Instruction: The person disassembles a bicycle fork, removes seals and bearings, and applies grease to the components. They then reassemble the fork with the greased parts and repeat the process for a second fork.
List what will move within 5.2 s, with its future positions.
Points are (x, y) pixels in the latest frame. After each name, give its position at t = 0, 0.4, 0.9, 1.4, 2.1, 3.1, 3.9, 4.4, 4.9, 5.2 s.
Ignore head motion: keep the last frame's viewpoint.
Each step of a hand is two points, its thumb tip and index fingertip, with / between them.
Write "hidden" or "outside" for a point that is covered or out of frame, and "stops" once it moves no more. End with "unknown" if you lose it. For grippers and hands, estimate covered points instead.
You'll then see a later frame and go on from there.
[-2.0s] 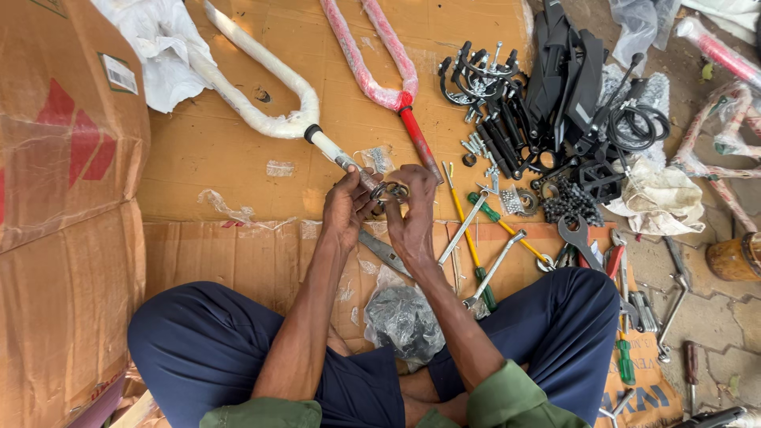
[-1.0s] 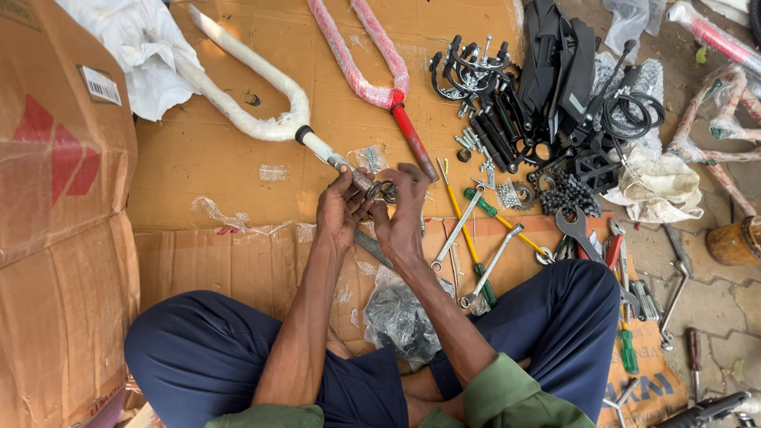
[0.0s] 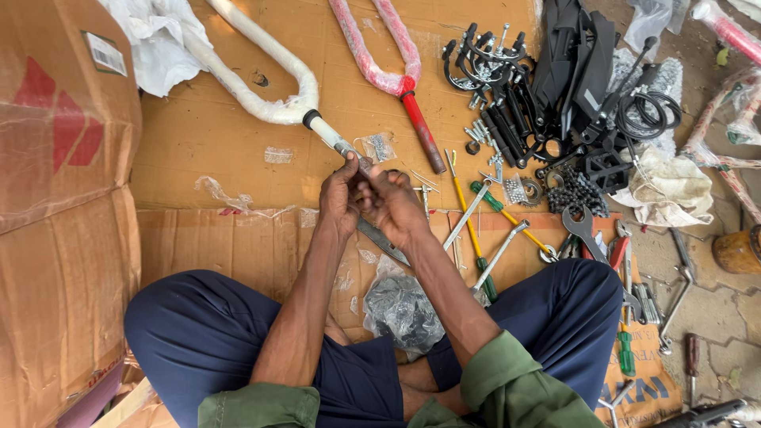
white bicycle fork: (298, 109) (296, 111) (301, 108) (306, 131) (307, 152) (299, 151) (317, 158) (315, 156) (314, 154) (310, 149)
threaded metal headset ring: (377, 182) (377, 181) (384, 180) (384, 227) (381, 250) (377, 267) (392, 261) (387, 258) (383, 256) (378, 243)
left hand: (350, 155)/(366, 164) (350, 156)/(362, 167) (353, 155)/(363, 166) (310, 138)/(334, 139) (321, 135)/(323, 140) (312, 130)/(328, 124) (334, 141)/(341, 141) (331, 137)/(332, 144) (324, 134)/(330, 142) (317, 133)/(337, 145)
right hand: (373, 174)/(379, 179) (388, 171)/(399, 164) (371, 177)/(388, 173) (384, 204)/(361, 219) (366, 238)/(363, 232) (363, 254)/(338, 243) (381, 255)/(358, 242) (372, 242)/(362, 240) (368, 262)/(368, 241) (366, 250)/(378, 218)

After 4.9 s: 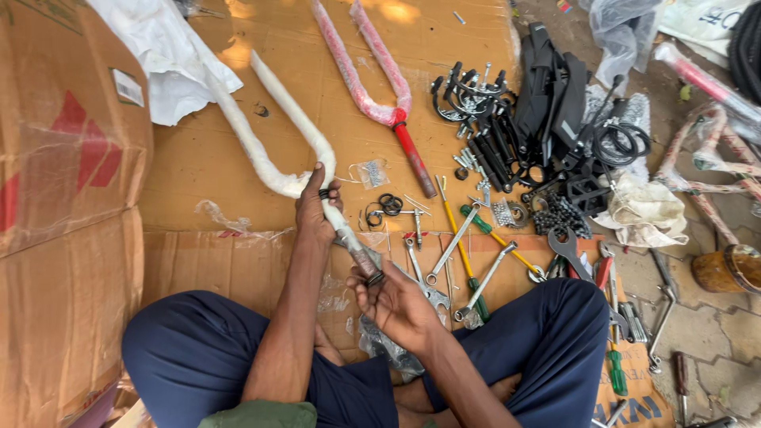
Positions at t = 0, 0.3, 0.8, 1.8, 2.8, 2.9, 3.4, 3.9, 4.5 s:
white bicycle fork: (309, 183) (305, 178) (307, 166) (306, 140) (307, 138) (308, 142) (279, 140) (275, 145) (271, 143)
threaded metal headset ring: (375, 278) (369, 266) (370, 250) (378, 207) (377, 203) (382, 207) (399, 225) (390, 205) (390, 205)
left hand: (320, 165)/(324, 172) (313, 163)/(331, 175) (324, 174)/(342, 175) (349, 174)/(385, 190) (351, 174)/(383, 190) (352, 173)/(379, 191) (298, 171)/(332, 183) (302, 170)/(320, 184) (293, 170)/(315, 183)
right hand: (360, 283)/(360, 264) (358, 272)/(370, 242) (387, 237)/(362, 244) (382, 226)/(390, 212) (370, 208)/(388, 196) (362, 206)/(380, 194) (395, 232)/(402, 217) (354, 279)/(335, 267) (365, 253)/(364, 245)

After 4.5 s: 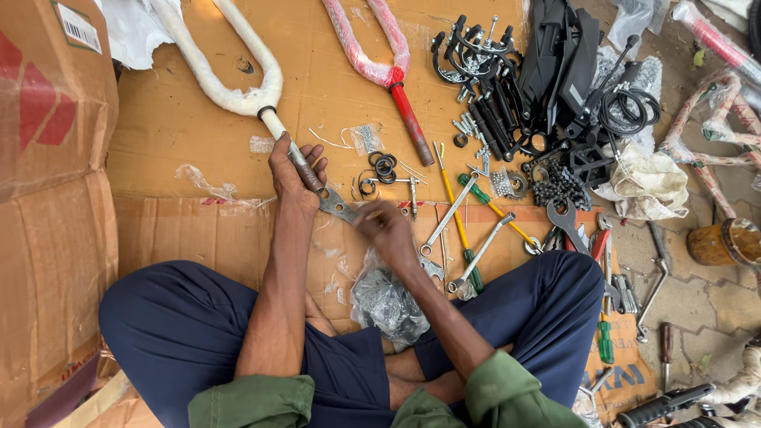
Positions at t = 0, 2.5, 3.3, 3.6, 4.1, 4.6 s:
open tub of grease: (723, 244) hidden (466, 114) (468, 131) (481, 133) (475, 136)
left hand: (281, 132)/(307, 147) (269, 158)/(278, 165) (303, 150)/(310, 159) (304, 147)/(310, 157) (308, 146)/(315, 156) (316, 147)/(322, 156)

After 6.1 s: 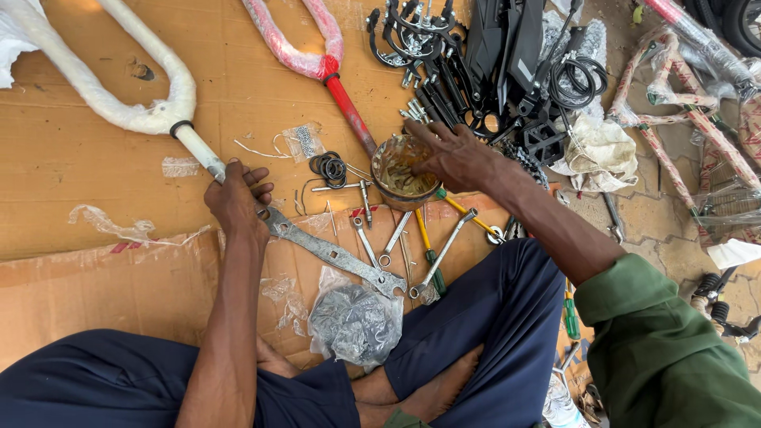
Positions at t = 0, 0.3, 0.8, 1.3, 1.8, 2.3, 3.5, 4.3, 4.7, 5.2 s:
white bicycle fork: (167, 117) (161, 111) (167, 117) (155, 121) (179, 102) (143, 46) (281, 34) (291, 24) (304, 48) hidden
open tub of grease: (407, 170) (406, 170) (399, 181) (392, 172) (406, 172) (389, 183) stops
left hand: (234, 160)/(245, 170) (232, 155)/(242, 164) (239, 159)/(242, 172) outside (246, 196)/(256, 173) (246, 166)/(247, 128) unknown
right hand: (437, 172)/(412, 174) (432, 174)/(417, 174) (427, 190)/(410, 187) (424, 182)/(416, 177) (424, 193)/(397, 161) (439, 203)/(465, 160) (407, 146)/(424, 89) (380, 52)/outside (479, 10)/outside (530, 167)/outside

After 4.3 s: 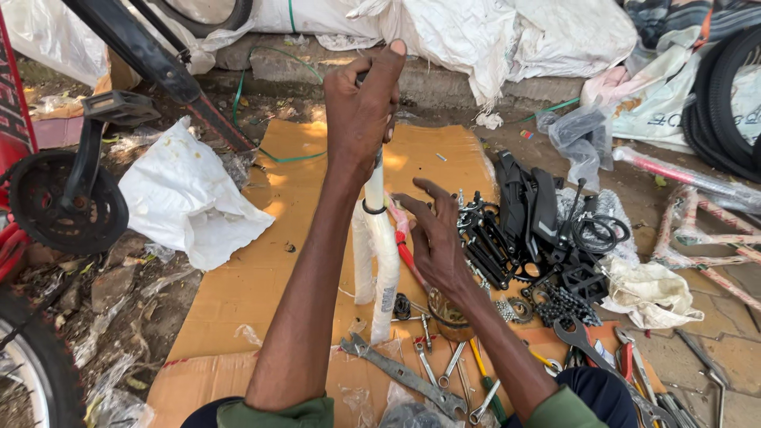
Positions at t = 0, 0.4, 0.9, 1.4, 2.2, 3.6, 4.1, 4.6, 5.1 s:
white bicycle fork: (376, 226) (379, 230) (380, 246) (377, 249) (378, 251) (377, 259) (382, 244) stops
left hand: (396, 47)/(400, 89) (394, 51)/(394, 102) (402, 67)/(387, 121) (340, 75)/(350, 134) (354, 82)/(361, 138) (394, 62)/(393, 109) (435, 72)/(412, 119) (436, 79)/(417, 115) (428, 89)/(417, 119)
right hand: (417, 229)/(398, 198) (441, 211)/(420, 181) (461, 258)/(456, 203) (434, 268)/(439, 198) (409, 254)/(420, 198) (414, 281)/(424, 219) (441, 260)/(449, 201) (435, 229)/(431, 184) (435, 261)/(438, 205)

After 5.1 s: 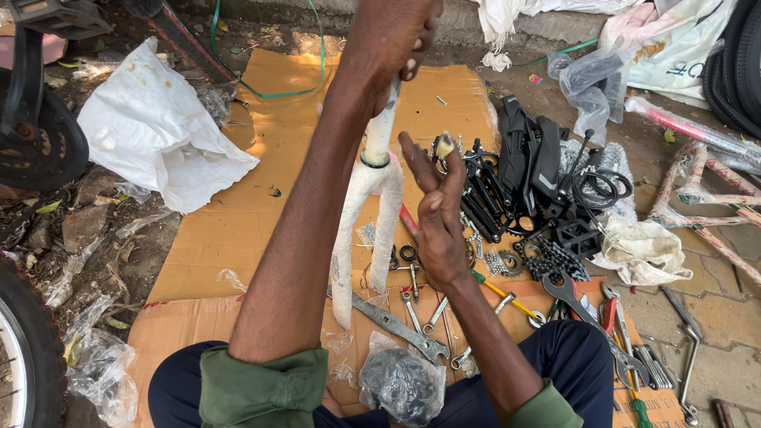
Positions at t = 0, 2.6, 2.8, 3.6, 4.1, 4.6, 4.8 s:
white bicycle fork: (375, 178) hidden (358, 156) stops
red bicycle fork in plastic wrap: (403, 212) (403, 212) (403, 212) (392, 165) (405, 99) (393, 28) (470, 49)
right hand: (434, 198)/(441, 138) (423, 333)/(435, 293) (420, 327)/(435, 289) (420, 324)/(439, 288) (417, 330)/(435, 293) (422, 325)/(438, 286) (421, 323)/(437, 285)

